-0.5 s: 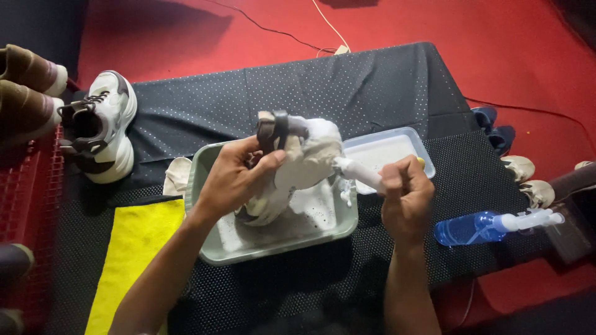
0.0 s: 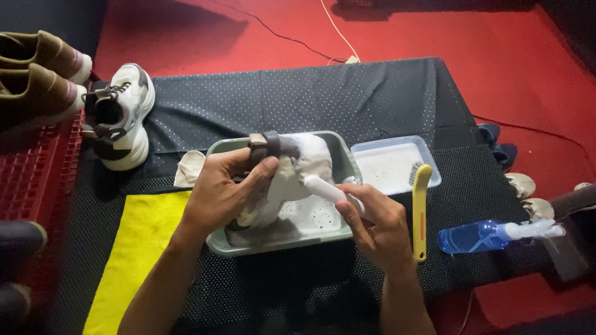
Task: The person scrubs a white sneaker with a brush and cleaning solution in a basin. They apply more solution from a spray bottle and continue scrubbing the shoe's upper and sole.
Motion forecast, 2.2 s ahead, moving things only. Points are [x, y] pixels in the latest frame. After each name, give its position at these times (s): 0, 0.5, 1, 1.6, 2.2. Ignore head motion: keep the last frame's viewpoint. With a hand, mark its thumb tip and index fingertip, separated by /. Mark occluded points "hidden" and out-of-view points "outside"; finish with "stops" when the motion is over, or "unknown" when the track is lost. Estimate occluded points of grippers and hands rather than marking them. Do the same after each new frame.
white and brown sneaker: [287, 177] [287, 183] [290, 196] [290, 200] [292, 206]
white scrub brush: [330, 193] [339, 195] [348, 200] [319, 226] [336, 208]
left hand: [277, 163]/[281, 172] [301, 131]/[289, 163] [310, 159]/[295, 178] [315, 167]/[296, 189] [316, 172]/[295, 192]
right hand: [337, 205]/[335, 191] [358, 153]/[369, 185] [374, 164]/[398, 186] [335, 187]/[358, 209] [361, 174]/[383, 196]

